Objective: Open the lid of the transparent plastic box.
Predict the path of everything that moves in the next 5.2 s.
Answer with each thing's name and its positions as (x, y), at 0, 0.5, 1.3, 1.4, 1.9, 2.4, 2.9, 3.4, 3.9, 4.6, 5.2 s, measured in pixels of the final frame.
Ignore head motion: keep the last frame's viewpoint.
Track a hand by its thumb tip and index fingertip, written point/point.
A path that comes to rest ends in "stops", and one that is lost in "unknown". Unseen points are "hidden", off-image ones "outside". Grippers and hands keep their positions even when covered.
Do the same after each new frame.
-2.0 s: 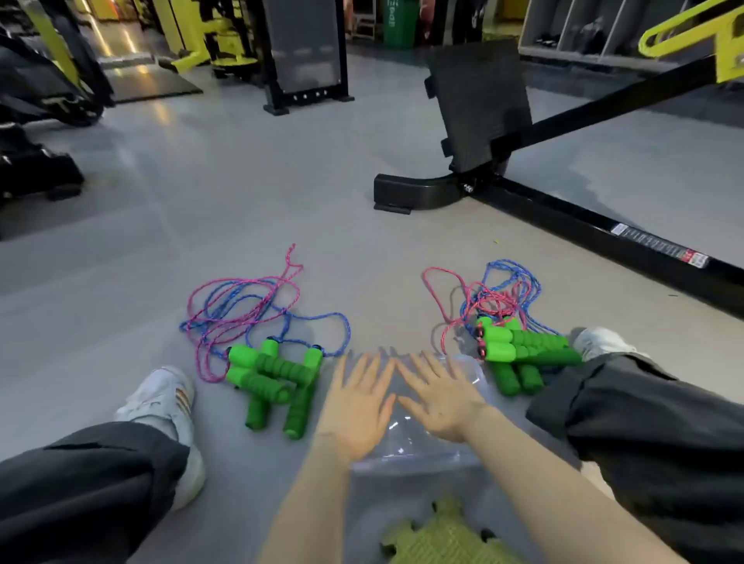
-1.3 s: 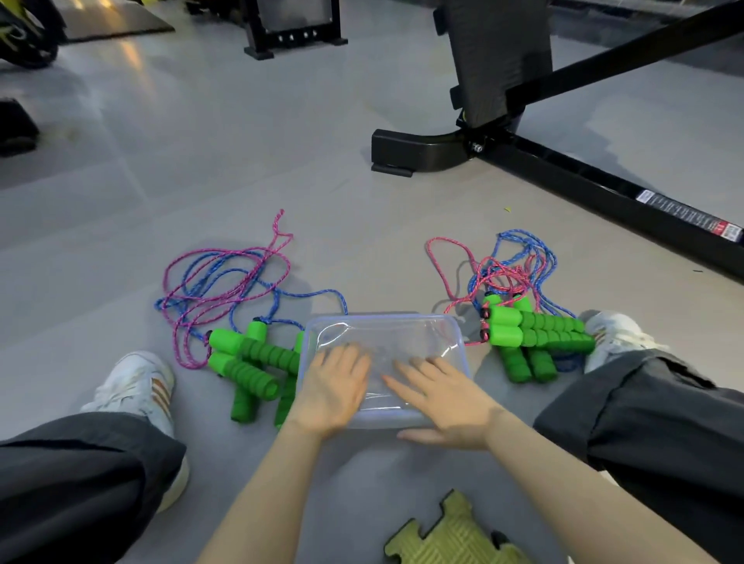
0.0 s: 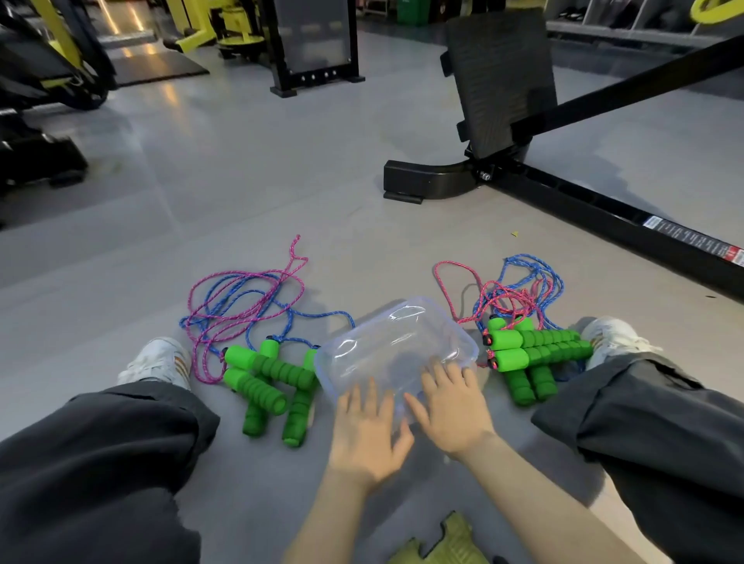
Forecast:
transparent plastic box: (396, 358) (392, 377) (393, 359) (393, 360) (395, 362) (421, 361) (392, 374) (408, 368) (408, 369) (389, 353) (407, 350)
clear lid with blue rim: (396, 351) (393, 370) (393, 353) (393, 353) (395, 355) (421, 354) (391, 365) (407, 361) (408, 361) (389, 344) (405, 343)
left hand: (399, 429)/(382, 414) (389, 431)/(375, 412) (383, 410)/(377, 421) (381, 405)/(371, 420) (390, 451)/(370, 419) (382, 430)/(394, 399) (363, 427)/(376, 400) (395, 408)/(404, 399) (390, 418)/(397, 402) (401, 412)/(383, 393) (375, 409)/(379, 402)
right hand: (409, 406)/(430, 405) (433, 397)/(410, 351) (412, 411)/(403, 404) (411, 408)/(405, 403) (414, 425)/(413, 402) (405, 385)/(415, 390) (412, 387)/(408, 377) (435, 390)/(431, 391) (445, 426)/(431, 389) (426, 361)/(434, 346) (426, 394)/(422, 399)

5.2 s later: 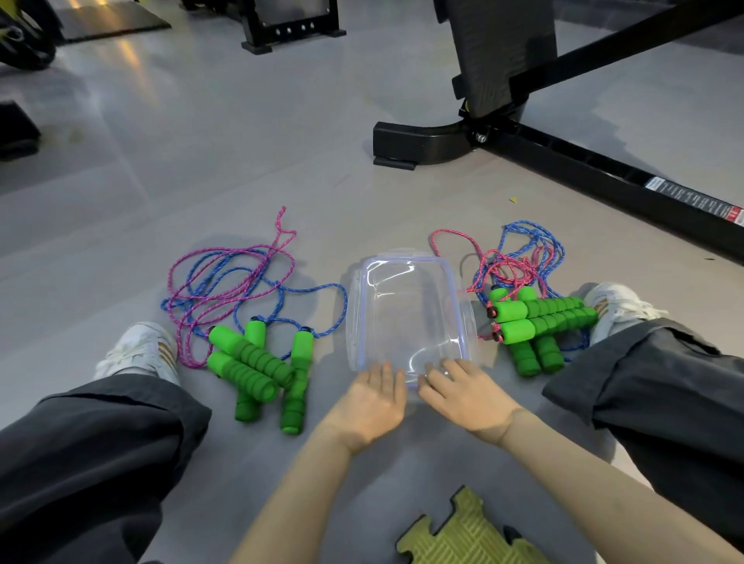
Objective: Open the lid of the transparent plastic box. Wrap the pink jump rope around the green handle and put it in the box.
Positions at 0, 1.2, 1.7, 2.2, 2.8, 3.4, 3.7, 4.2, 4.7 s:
transparent plastic box: (409, 326) (412, 331) (423, 318) (370, 280) (372, 334) (401, 348) (392, 348) (402, 350) (408, 336)
clear lid with blue rim: (409, 319) (413, 324) (460, 273) (515, 259) (413, 362) (394, 359) stops
left hand: (380, 388)/(382, 380) (391, 347)/(378, 312) (412, 380)/(389, 335) (320, 395)/(345, 360) (321, 406)/(339, 416) (368, 423)/(384, 419) (364, 424)/(382, 419) (319, 368)/(316, 344) (279, 407)/(273, 381)
right hand: (434, 372)/(428, 377) (449, 337)/(457, 311) (505, 287)/(516, 265) (562, 272)/(592, 251) (449, 359)/(454, 336) (449, 338)/(458, 308) (448, 355)/(449, 305) (354, 325)/(356, 298) (260, 372)/(256, 361)

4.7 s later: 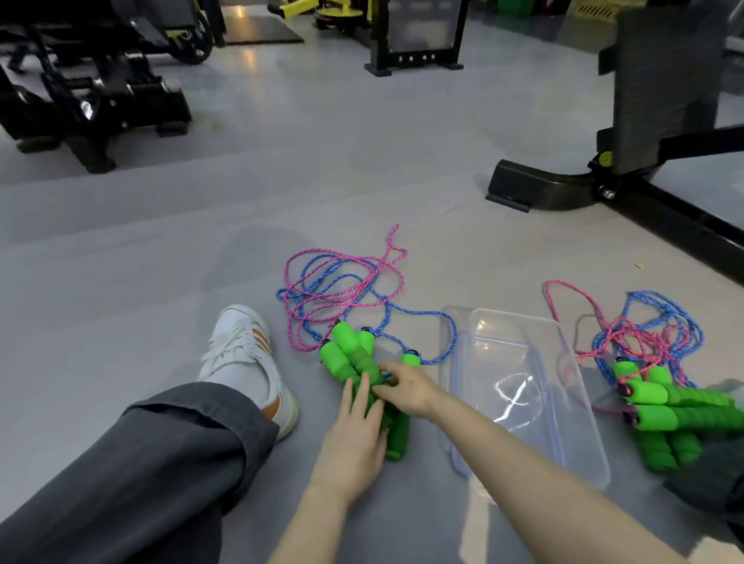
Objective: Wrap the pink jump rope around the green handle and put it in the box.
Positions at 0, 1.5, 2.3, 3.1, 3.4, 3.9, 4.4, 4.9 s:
pink jump rope with green handles: (355, 366) (364, 371) (364, 369) (365, 367) (377, 357) (491, 228) (575, 228) (585, 250)
left hand: (385, 428)/(381, 399) (365, 452)/(370, 418) (358, 402)/(356, 386) (348, 404)/(378, 366) (345, 396)/(384, 354) (451, 240)/(517, 229) (553, 231)/(625, 237) (593, 251)/(622, 255)
right hand: (376, 387)/(369, 374) (408, 387)/(372, 358) (398, 383)/(369, 339) (403, 383)/(371, 342) (414, 375)/(387, 333) (545, 255)/(525, 203) (638, 254)/(624, 200) (643, 279)/(618, 217)

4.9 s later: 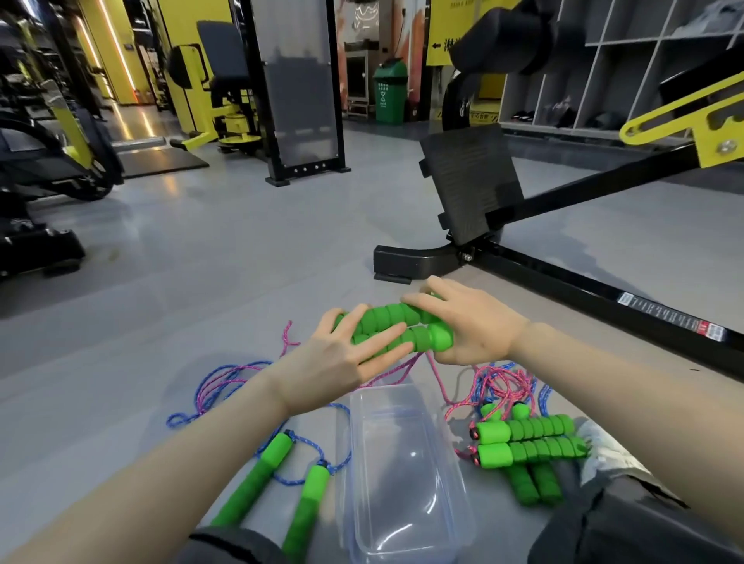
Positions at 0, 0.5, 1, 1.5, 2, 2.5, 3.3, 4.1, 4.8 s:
pink jump rope with green handles: (395, 329) (312, 302) (265, 299) (273, 287) (323, 272) (290, 292) (365, 351) (321, 265) (287, 294)
left hand: (363, 342)/(402, 334) (257, 332)/(304, 309) (221, 332)/(261, 307) (231, 321)/(271, 295) (252, 318)/(311, 284) (241, 341)/(290, 299) (323, 362)/(360, 355) (260, 315)/(310, 274) (237, 344)/(286, 302)
right hand: (432, 346)/(405, 301) (364, 347)/(357, 325) (435, 253)/(439, 261) (453, 332)/(447, 281) (357, 286)/(346, 287) (348, 328)/(358, 339) (383, 275)/(391, 291) (396, 262)/(383, 285) (381, 271)/(395, 295)

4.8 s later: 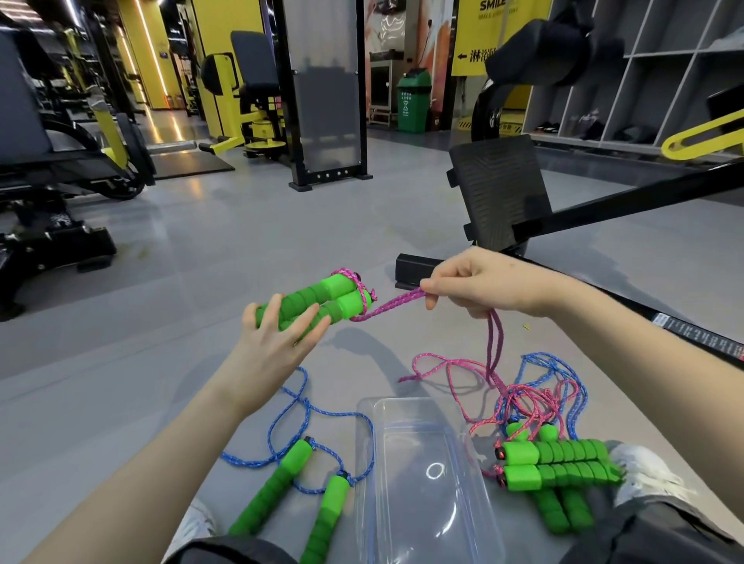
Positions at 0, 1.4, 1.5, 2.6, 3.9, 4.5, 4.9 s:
pink jump rope with green handles: (320, 302) (327, 282) (340, 295) (407, 285) (397, 338) (449, 301) (352, 268)
left hand: (266, 349)/(316, 310) (276, 326)/(324, 288) (297, 325)/(338, 301) (357, 313)/(397, 293) (348, 352)/(390, 342) (391, 326)/(437, 308) (307, 317)/(349, 276)
right hand: (417, 284)/(431, 308) (408, 305)/(408, 324) (405, 298)/(420, 319) (440, 271)/(454, 282) (418, 249)/(440, 279) (452, 310)/(469, 312) (418, 294)/(411, 314)

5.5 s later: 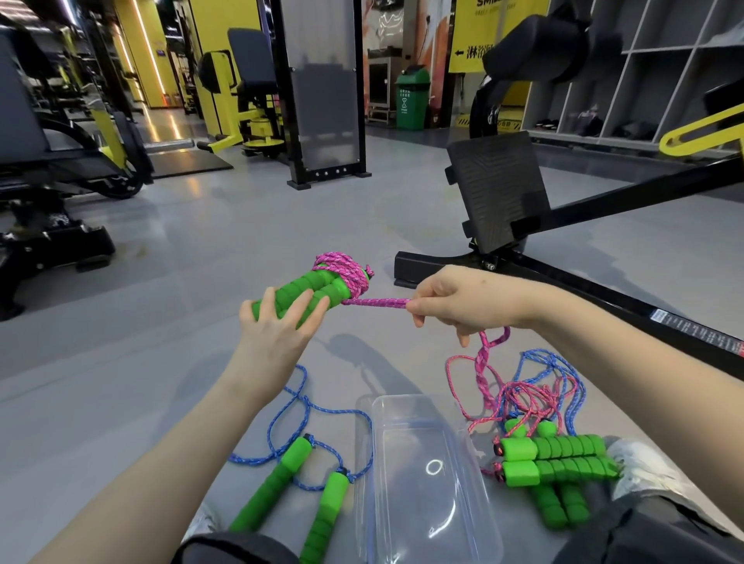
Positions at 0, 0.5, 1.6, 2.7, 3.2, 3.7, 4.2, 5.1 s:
pink jump rope with green handles: (316, 291) (348, 328) (347, 276) (437, 340) (436, 335) (398, 318) (384, 307) (392, 292)
left hand: (252, 359)/(306, 302) (283, 363)/(344, 332) (295, 342)/(338, 284) (394, 351)/(434, 343) (400, 348)/(437, 339) (369, 333)/(410, 322) (359, 323)/(396, 307) (362, 324)/(399, 297)
right hand: (402, 306)/(419, 328) (437, 228)/(434, 248) (417, 290)/(421, 314) (422, 314)/(416, 307) (429, 307)/(436, 285) (396, 288)/(403, 286) (394, 287)/(414, 294) (435, 264)/(422, 256)

